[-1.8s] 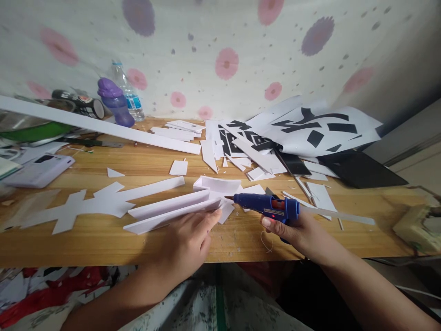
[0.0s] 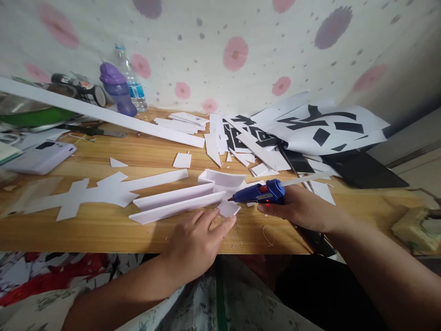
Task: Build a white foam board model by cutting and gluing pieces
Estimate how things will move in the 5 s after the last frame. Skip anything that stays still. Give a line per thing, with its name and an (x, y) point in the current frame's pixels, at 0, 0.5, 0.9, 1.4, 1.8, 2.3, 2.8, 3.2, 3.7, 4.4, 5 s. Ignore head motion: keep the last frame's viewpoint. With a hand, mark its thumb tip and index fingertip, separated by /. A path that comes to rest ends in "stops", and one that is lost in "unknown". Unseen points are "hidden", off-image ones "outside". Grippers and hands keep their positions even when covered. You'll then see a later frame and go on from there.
blue hot glue gun: hidden (272, 195) (270, 193) (271, 195) (278, 194) (283, 196) (294, 201) (313, 206) (314, 208) (407, 210) (376, 221)
left hand: (215, 228)/(234, 219) (213, 227)/(233, 218) (213, 227)/(234, 217) (212, 228)/(232, 217) (212, 227)/(233, 215) (210, 225)/(231, 212) (208, 219)/(225, 204) (207, 217)/(223, 202) (206, 218)/(221, 202) (210, 217)/(221, 202) (213, 218)/(223, 203)

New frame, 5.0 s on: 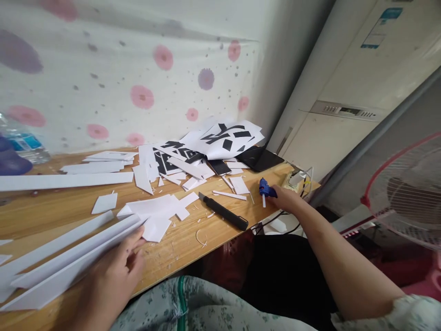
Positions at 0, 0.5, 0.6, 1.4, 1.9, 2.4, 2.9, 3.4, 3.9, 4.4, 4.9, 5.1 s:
small white foam board piece: (156, 229) (156, 229) (156, 229) (152, 232) (149, 235) (150, 235) (150, 235) (154, 230) stops
left hand: (138, 248)/(146, 228) (133, 251)/(145, 228) (132, 251)/(145, 227) (135, 249)/(146, 226) (136, 249)/(146, 224) (136, 250)/(146, 223) (135, 250)/(145, 225) (136, 250)/(145, 225) (136, 250)/(144, 224) (136, 251)/(144, 225) (138, 252)/(143, 225) (138, 251)/(137, 219)
right hand: (266, 195)/(268, 192) (242, 190)/(240, 188) (211, 210)/(207, 209) (150, 245)/(144, 242) (151, 244)/(146, 235) (159, 240)/(147, 232) (159, 241)/(148, 232) (167, 223)/(160, 216) (160, 232)/(154, 220) (161, 234)/(160, 238) (162, 233)/(153, 222) (160, 235)/(152, 221)

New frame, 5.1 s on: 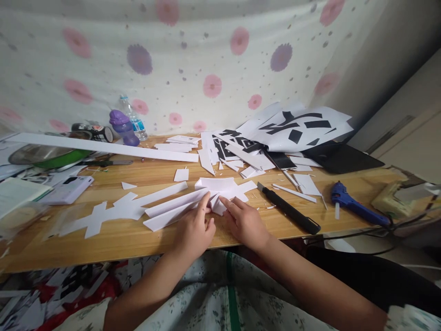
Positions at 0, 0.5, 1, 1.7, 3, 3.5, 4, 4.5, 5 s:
white foam board model with raised walls: (197, 196) (197, 197) (201, 197) (196, 197) (196, 196) (212, 189) (217, 189) (221, 187) (222, 199)
left hand: (208, 218)/(210, 193) (205, 218)/(211, 195) (154, 234)/(160, 232) (205, 225)/(210, 206) (207, 219)/(211, 209) (207, 202)/(216, 199) (211, 202)/(215, 199) (210, 202)/(214, 200) (208, 200)/(213, 203)
right hand: (225, 211)/(219, 198) (227, 210)/(220, 199) (229, 213)/(236, 220) (224, 217)/(220, 212) (216, 210)/(220, 213) (294, 201)/(293, 194) (347, 197)/(363, 201) (338, 183)/(347, 177) (346, 204)/(354, 198)

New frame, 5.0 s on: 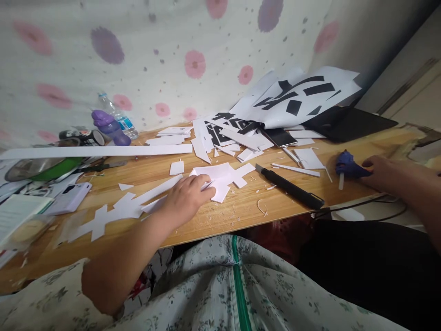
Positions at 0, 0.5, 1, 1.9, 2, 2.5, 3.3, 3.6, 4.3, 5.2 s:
blue hot glue gun: (354, 168) (417, 137) (298, 195) (274, 205) (274, 204) (274, 204) (272, 198) (361, 154) (351, 166) (350, 169)
small white foam board piece: (220, 192) (220, 191) (212, 180) (218, 180) (218, 180) (217, 181) (215, 179) (208, 184) (215, 184) (212, 187)
left hand: (203, 190)/(210, 192) (208, 189)/(211, 191) (203, 178)/(208, 179) (205, 181)/(210, 182) (205, 181)/(210, 182) (204, 180)/(210, 182) (201, 179)/(206, 180) (200, 180)/(205, 181) (202, 183)/(208, 182) (203, 186)/(208, 188)
right hand: (354, 174)/(363, 166) (363, 153)/(366, 152) (276, 210)/(275, 207) (256, 213)/(270, 218) (255, 213)/(271, 218) (257, 213)/(271, 216) (259, 209)/(266, 210) (328, 162)/(333, 164) (349, 170)/(351, 164) (230, 180)/(225, 180)

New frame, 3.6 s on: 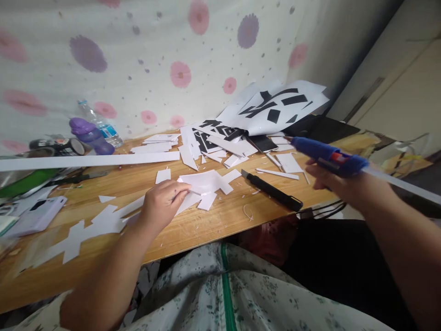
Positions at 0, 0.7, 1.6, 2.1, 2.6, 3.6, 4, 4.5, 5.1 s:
blue hot glue gun: (331, 159) (327, 169) stops
left hand: (187, 188)/(191, 189) (188, 191)/(193, 189) (189, 194)/(194, 195) (194, 195)/(195, 205) stops
right hand: (304, 166)/(309, 168) (325, 172)/(327, 167) (217, 186)/(212, 186) (214, 190)/(211, 191) (213, 190)/(210, 192) (209, 198)/(204, 199) (209, 197)/(203, 193) stops

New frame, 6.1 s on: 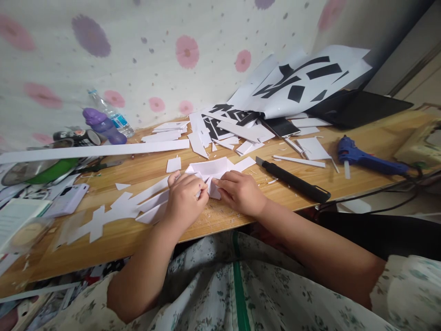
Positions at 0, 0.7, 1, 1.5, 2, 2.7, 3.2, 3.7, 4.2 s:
white foam board model with raised walls: (205, 171) (205, 171) (205, 171) (200, 177) (192, 187) (196, 187) (197, 187) (197, 186) (190, 185)
left hand: (202, 186)/(204, 195) (202, 186)/(204, 196) (202, 187)/(204, 196) (191, 186)/(195, 188) (162, 172)/(166, 174) (173, 188)/(184, 188) stops
right hand: (218, 188)/(212, 183) (219, 189)/(219, 193) (219, 189)/(221, 194) (222, 184)/(217, 183) (220, 189)/(214, 189) (218, 191)/(211, 191) (221, 192)/(214, 191) (220, 191)/(213, 190) (218, 190)/(197, 183)

